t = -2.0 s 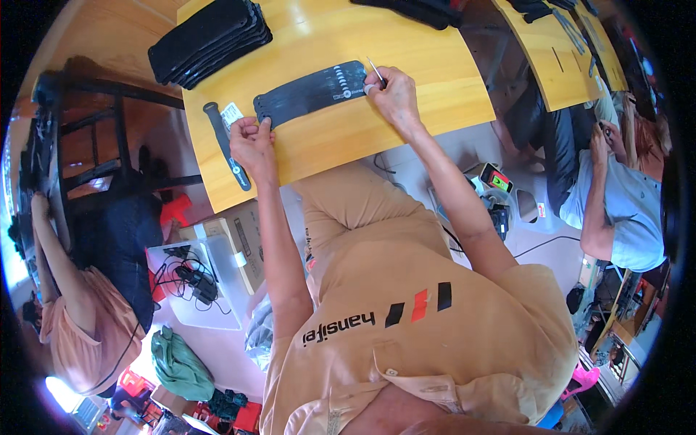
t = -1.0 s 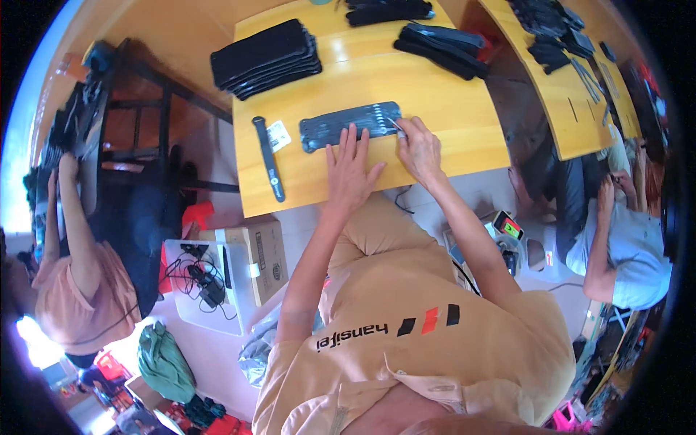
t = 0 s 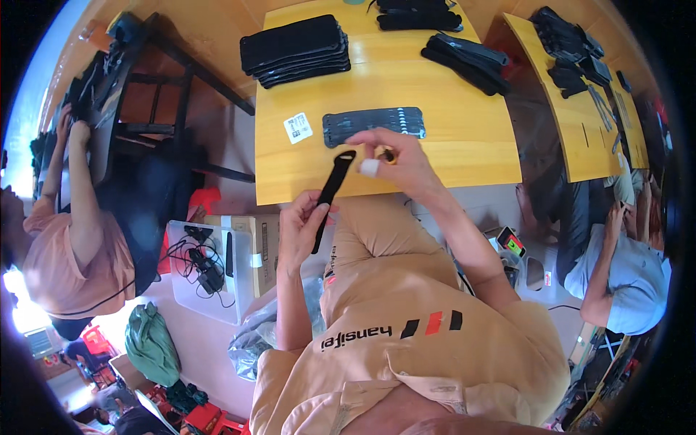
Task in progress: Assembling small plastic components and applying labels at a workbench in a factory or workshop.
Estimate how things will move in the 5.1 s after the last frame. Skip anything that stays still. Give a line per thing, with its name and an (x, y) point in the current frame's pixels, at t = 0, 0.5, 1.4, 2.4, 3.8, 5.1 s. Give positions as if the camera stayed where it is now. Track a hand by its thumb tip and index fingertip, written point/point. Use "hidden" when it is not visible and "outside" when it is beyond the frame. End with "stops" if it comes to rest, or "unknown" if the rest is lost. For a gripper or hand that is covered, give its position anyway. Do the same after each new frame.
yellow-handled pry tool: (385, 156) (374, 172) (335, 191) (336, 202) (330, 195) (315, 213)
gray hook-and-loop strap: (329, 191) (309, 156) (281, 165) (277, 162) (287, 160) (282, 173)
gray hook-and-loop strap: (331, 189) (309, 157) (281, 165) (277, 162) (287, 160) (282, 174)
left hand: (323, 203)/(327, 196) (319, 179)/(332, 168) (270, 178)/(295, 160) (283, 179)/(298, 159) (301, 182)/(308, 173) (294, 205)/(301, 203)
right hand: (365, 162)/(358, 152) (353, 168)/(340, 152) (355, 190)/(313, 168) (351, 197)/(311, 186) (342, 199)/(317, 183) (335, 210)/(305, 197)

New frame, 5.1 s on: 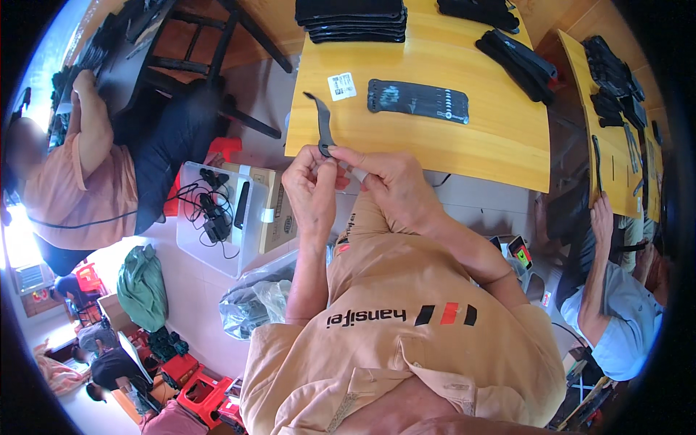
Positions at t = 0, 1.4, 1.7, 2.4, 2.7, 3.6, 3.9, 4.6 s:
yellow-handled pry tool: (350, 169) (351, 162) (350, 160) (349, 159) (354, 159) (397, 219) (445, 177) (520, 102)
gray hook-and-loop strap: (324, 122) (323, 130) (323, 129) (313, 127) (303, 119) (328, 132) (286, 122) (324, 138)
gray hook-and-loop strap: (324, 122) (320, 127) (320, 126) (313, 127) (303, 119) (328, 132) (286, 122) (324, 138)
left hand: (331, 156)/(338, 156) (331, 147)/(336, 162) (332, 148)/(335, 162) (329, 147)/(332, 161) (336, 144)/(336, 154) (326, 152)/(330, 165) (271, 152)/(280, 167) (313, 151)/(326, 161)
right hand: (371, 170)/(343, 150) (357, 167)/(338, 148) (357, 166)/(340, 149) (357, 165)/(337, 147) (371, 168)/(345, 140) (363, 181)/(338, 150) (400, 163)/(381, 133) (480, 92)/(475, 79)

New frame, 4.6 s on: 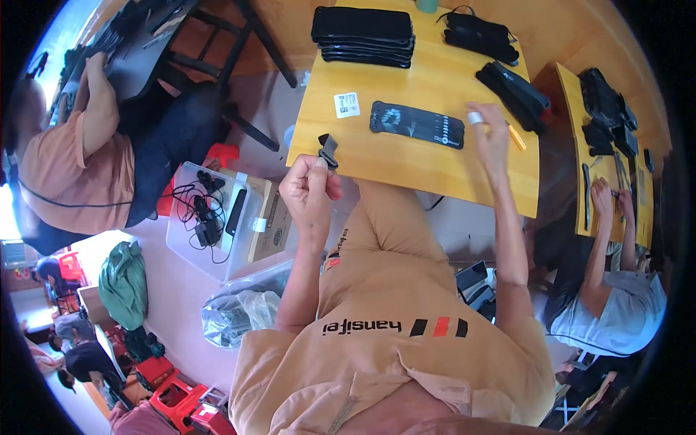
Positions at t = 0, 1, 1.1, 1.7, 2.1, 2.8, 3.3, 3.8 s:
gray hook-and-loop strap: (328, 149) (355, 183) (355, 184) (358, 181) (339, 181) (300, 181) (267, 147) (322, 123)
gray hook-and-loop strap: (328, 149) (365, 175) (364, 175) (372, 176) (397, 177) (439, 181) (510, 215) (484, 230)
left hand: (317, 160)/(328, 172) (341, 172)/(344, 192) (342, 171)/(346, 191) (344, 163)/(346, 191) (366, 168)/(366, 192) (242, 172)/(243, 191) (225, 142)/(240, 151) (282, 137)/(290, 145)
right hand: (475, 118)/(471, 106) (378, 172)/(380, 193) (374, 171)/(377, 192) (390, 162)/(396, 183) (374, 171)/(370, 191) (506, 171)/(495, 188) (538, 187)/(536, 211) (523, 197)/(516, 212)

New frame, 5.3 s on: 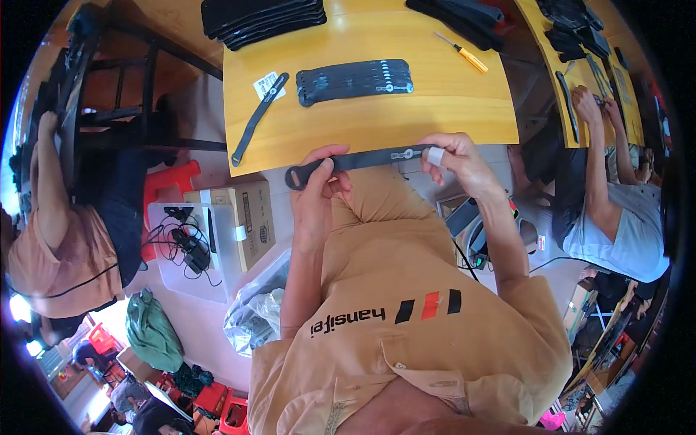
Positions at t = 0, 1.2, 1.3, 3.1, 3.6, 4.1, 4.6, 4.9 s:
gray hook-and-loop strap: (364, 160) (356, 99) stops
left hand: (326, 160)/(340, 148) (301, 107)/(299, 104) (302, 107)/(299, 103) (302, 105)/(298, 104) (302, 104)/(298, 103) stops
right hand: (426, 154)/(415, 150) (410, 97)/(410, 93) (411, 98)/(410, 92) (411, 97)/(410, 92) stops

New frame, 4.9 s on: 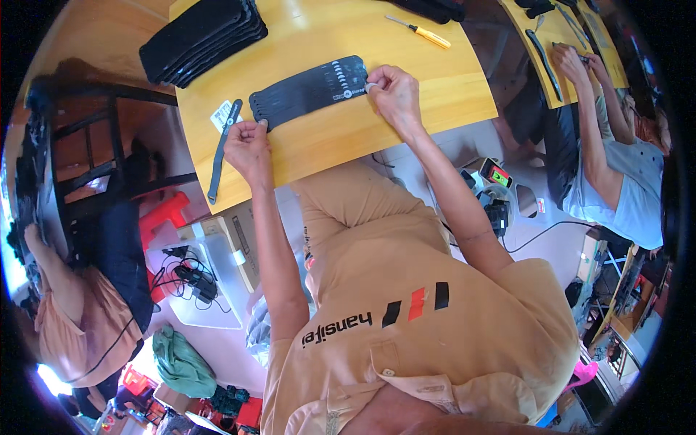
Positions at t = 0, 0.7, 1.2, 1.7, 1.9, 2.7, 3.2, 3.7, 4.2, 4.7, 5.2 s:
gray hook-and-loop strap: (220, 151) (222, 138) (314, 168) (342, 184) (339, 173) (316, 110) stops
left hand: (263, 120)/(257, 126) (217, 156)/(209, 153) (291, 189)/(287, 181) (322, 199)/(317, 193) (310, 198)/(310, 189) (266, 131)/(264, 132) stops
right hand: (373, 87)/(371, 84) (398, 91)/(394, 86) (355, 150)/(339, 133) (390, 165)/(379, 162) (395, 144)/(389, 142) (370, 93)/(370, 91) stops

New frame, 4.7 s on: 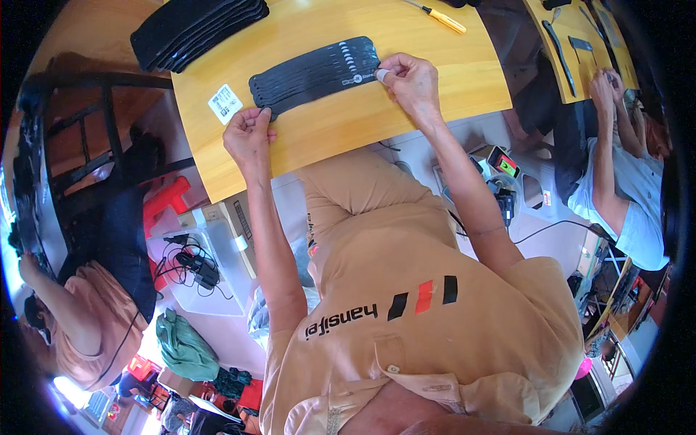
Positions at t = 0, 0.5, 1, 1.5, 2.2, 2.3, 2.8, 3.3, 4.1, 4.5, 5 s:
sheet of overlapped gray straps: (314, 74) (314, 74) (314, 74) (314, 74) (314, 74) (314, 74) (314, 74) (318, 72) (340, 82) (261, 125) (316, 114)
left hand: (266, 109)/(263, 112) (266, 110)/(263, 115) (265, 107)/(258, 115) (257, 105)/(246, 104) unknown
right hand: (379, 73)/(382, 71) (380, 74)/(381, 73) (379, 73)/(382, 72) (400, 61)/(397, 50) (335, 87)/(330, 50) (346, 80)/(343, 45) (407, 45)/(398, 35) (401, 44)/(391, 40) (409, 42)/(395, 39) (421, 33)/(397, 34) (396, 17)/(374, 55)

